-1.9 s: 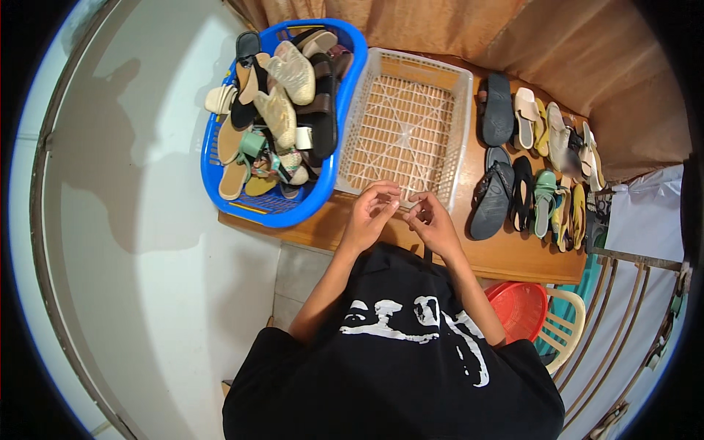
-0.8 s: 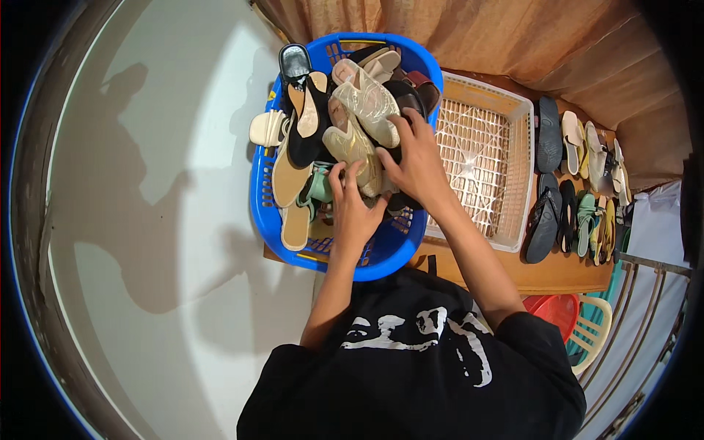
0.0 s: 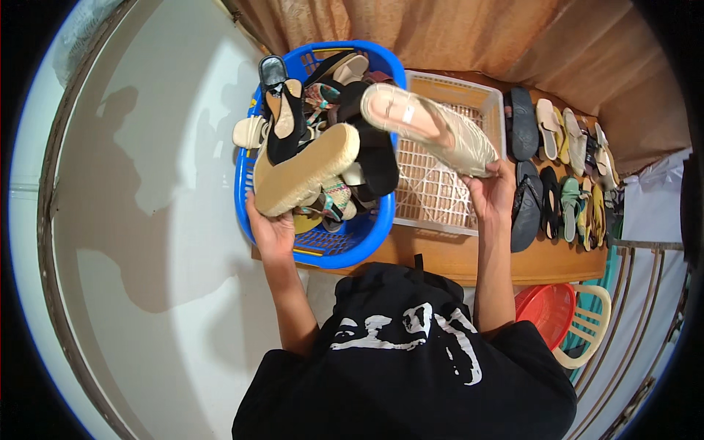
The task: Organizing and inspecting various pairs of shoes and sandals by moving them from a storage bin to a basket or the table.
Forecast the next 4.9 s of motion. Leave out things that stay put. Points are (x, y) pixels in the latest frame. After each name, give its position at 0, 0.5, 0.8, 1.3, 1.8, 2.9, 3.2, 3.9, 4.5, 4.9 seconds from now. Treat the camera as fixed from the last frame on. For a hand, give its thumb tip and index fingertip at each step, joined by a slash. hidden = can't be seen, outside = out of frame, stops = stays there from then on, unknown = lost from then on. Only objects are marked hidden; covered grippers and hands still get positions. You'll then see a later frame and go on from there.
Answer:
beige embroidered mesh mule: (431, 129) (523, 186) (546, 209) (548, 210) (548, 220) (533, 222) (533, 220) (506, 265) (514, 226) (526, 241)
beige embroidered mesh mule: (307, 169) (408, 176) (454, 189) (470, 185) (480, 198) (490, 192) (491, 187) (512, 190) (493, 163) (521, 196)
left hand: (248, 196)/(264, 181) (322, 169)/(339, 166) (362, 161)/(384, 158) (375, 169)/(406, 157) (390, 165)/(419, 158) (432, 159)/(453, 148) (449, 169)/(461, 151) (488, 181)/(504, 185) (474, 170)/(471, 153) (445, 98)/(462, 92)
right hand: (490, 164)/(479, 139) (575, 212)/(563, 186) (591, 216)/(580, 194) (592, 212)/(579, 196) (588, 217)/(575, 203) (572, 218)/(560, 207) (563, 224)/(553, 215) (519, 244)/(525, 237) (529, 261)/(528, 206) (530, 277)/(533, 219)

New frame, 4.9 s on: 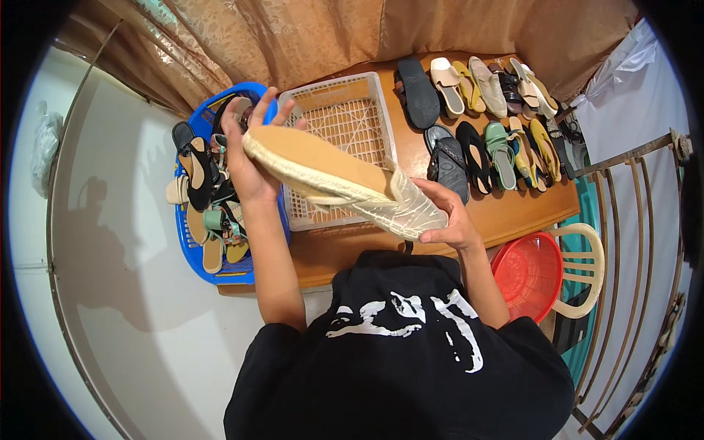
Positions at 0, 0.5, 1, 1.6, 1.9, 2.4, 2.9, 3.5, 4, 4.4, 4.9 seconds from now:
beige embroidered mesh mule: (387, 207) (395, 216) (413, 193) (440, 188) (421, 184) (420, 179) stops
beige embroidered mesh mule: (321, 167) (338, 180) (377, 147) (435, 147) (415, 151) (411, 147) stops
left hand: (225, 124)/(253, 107) (272, 128)/(281, 147) (329, 106)/(357, 108) (435, 166)/(422, 155) (411, 170)/(397, 164) (404, 165)/(392, 163) (406, 165)/(390, 164) (441, 198)/(422, 183) (382, 227)/(374, 209) (293, 255)/(284, 244) (251, 251)/(249, 249)
right hand: (421, 243)/(410, 180) (415, 252)/(413, 186) (412, 238)/(428, 181) (433, 231)/(442, 184) (414, 224)/(420, 181) (416, 218)/(415, 180) (410, 216)/(413, 181) (439, 227)/(435, 197) (405, 231)/(398, 196) (374, 241)/(370, 212) (323, 243)/(320, 215)

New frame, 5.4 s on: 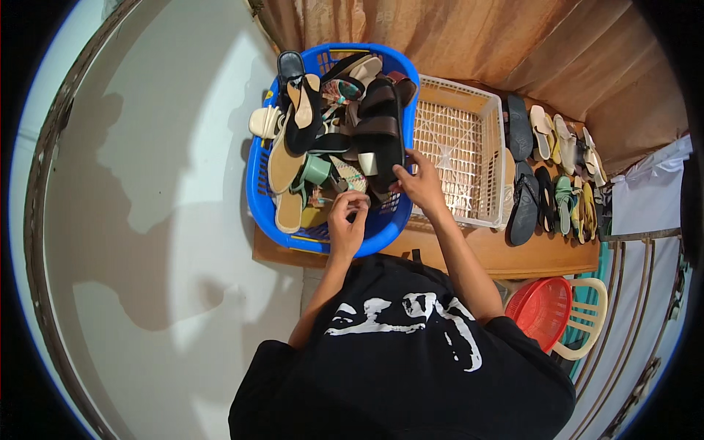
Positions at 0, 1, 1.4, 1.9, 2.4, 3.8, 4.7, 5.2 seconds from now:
black slide sandal with brown straps: (380, 130) (323, 150) (334, 133) (336, 153) (352, 174) stops
brown-soled sandal with white block heel: (367, 164) (367, 164) (364, 123) (358, 127) (344, 151) (367, 146) stops
cream block-heel sandal: hidden hidden hidden hidden (361, 114) (328, 90) (437, 194) (507, 212)
cream block-heel sandal: (365, 69) (365, 69) (365, 69) (365, 69) (365, 69) (420, 64) (507, 195) (540, 211)
left hand: (365, 204)/(364, 198) (343, 202)/(332, 185) (348, 147)/(350, 133) (336, 123)/(336, 111) (341, 130)/(341, 122) (308, 96)/(320, 92) (437, 192)/(420, 143) (517, 209)/(507, 181)
right hand: (395, 166)/(402, 151) (359, 193)/(359, 168) (363, 165)/(364, 133) (340, 152)/(356, 106) (343, 128)/(344, 119) (436, 85)/(448, 73) (518, 198)/(516, 192) (543, 186)/(544, 174)

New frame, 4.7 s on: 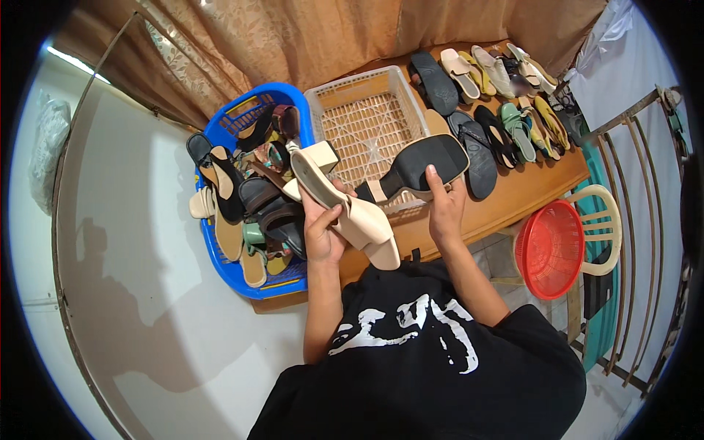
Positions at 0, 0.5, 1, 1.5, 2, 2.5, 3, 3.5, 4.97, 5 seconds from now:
cream block-heel sandal: (343, 207) (423, 188) (444, 193) (453, 198) (403, 177) (404, 186) (402, 178) (371, 119) stops
cream block-heel sandal: (412, 172) (449, 172) (463, 173) (462, 175) (416, 180) (414, 194) (413, 191) (373, 109) (379, 128) (378, 128)
left hand: (337, 207)/(308, 169) (424, 182)/(409, 157) (438, 182)/(419, 165) (455, 191)/(436, 170) (380, 203)/(376, 186) (366, 205)/(366, 189) (362, 189)/(348, 186) (335, 132)/(339, 131) (341, 128)/(332, 156) (340, 128)/(331, 155)
right hand: (431, 166)/(429, 160) (449, 140)/(448, 126) (455, 138)/(447, 134) (447, 145)/(445, 128) (418, 133)/(412, 139) (426, 165)/(424, 163) (436, 165)/(433, 161) (403, 108)/(405, 110) (397, 104)/(397, 114) (397, 104)/(396, 114)

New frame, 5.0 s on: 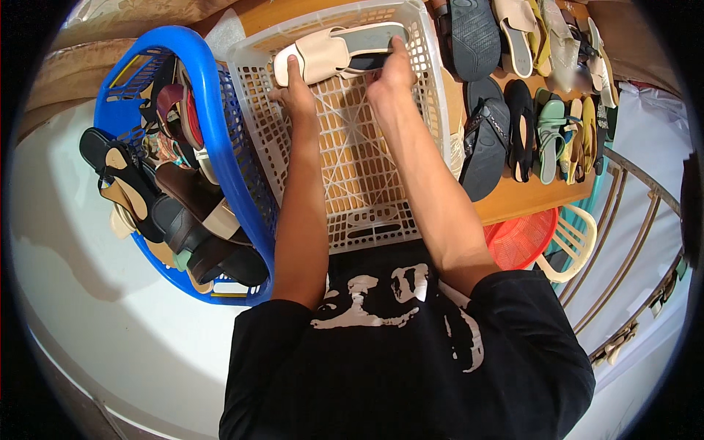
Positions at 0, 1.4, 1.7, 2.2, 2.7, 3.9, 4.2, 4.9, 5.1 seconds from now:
cream block-heel sandal: (357, 63) (341, 116) stops
pale mesh espadrille mule: (162, 252) (162, 252) (162, 252) (162, 252) (162, 252) (144, 273) (138, 303) (280, 274) (318, 271)
gold mesh espadrille mule: (200, 283) (200, 283) (200, 283) (200, 283) (200, 283) (188, 297) (222, 322) (385, 268) (470, 280)
left hand: (295, 58)/(280, 86) (296, 213)/(334, 191) (336, 221)/(342, 207) (337, 239)/(342, 225) (212, 276)/(201, 271) (141, 278)/(134, 270) (117, 321)/(113, 301) (194, 275)/(214, 241) (234, 258)/(259, 231)
right hand: (398, 36)/(393, 45) (382, 187)/(365, 181) (364, 215)/(362, 203) (363, 216)/(363, 208) (262, 293)/(257, 288) (211, 295)/(203, 286) (264, 315)/(261, 303) (412, 288)/(395, 247) (443, 297)/(447, 238)

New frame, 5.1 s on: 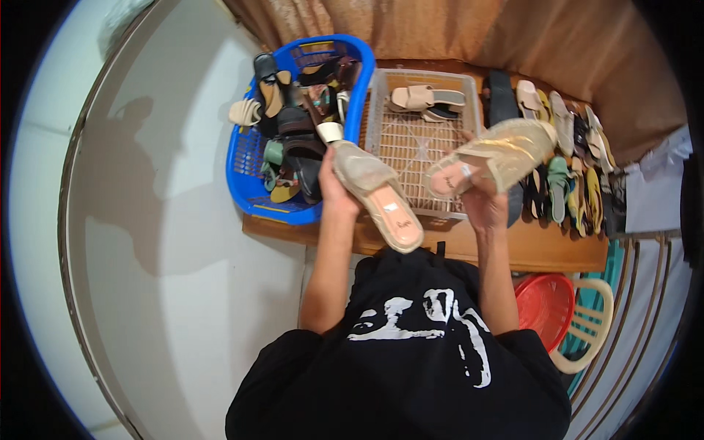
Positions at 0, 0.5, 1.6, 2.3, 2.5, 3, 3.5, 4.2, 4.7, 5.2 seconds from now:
pale mesh espadrille mule: (375, 195) (397, 195) (390, 182) (400, 177) (382, 164) (387, 136) (378, 134) (408, 142) (408, 129) (408, 128)
gold mesh espadrille mule: (492, 159) (474, 189) (466, 186) (449, 198) (428, 189) (414, 182) (420, 180) (444, 169) (443, 140) (442, 135)
left hand: (327, 147)/(353, 145) (352, 149)/(385, 147) (344, 133)/(376, 133) (387, 129)/(403, 134) (367, 122)/(383, 126) (346, 117)/(381, 106) (331, 130)/(369, 94) (393, 128)/(399, 132) stops
right hand: (475, 179)/(475, 143) (467, 193)/(450, 155) (433, 187)/(441, 157) (438, 189)/(433, 157) (472, 207)/(464, 162) (410, 217)/(428, 175) (434, 218)/(440, 165) (457, 186)/(465, 156) (457, 150)/(460, 143) (454, 135)/(455, 134)

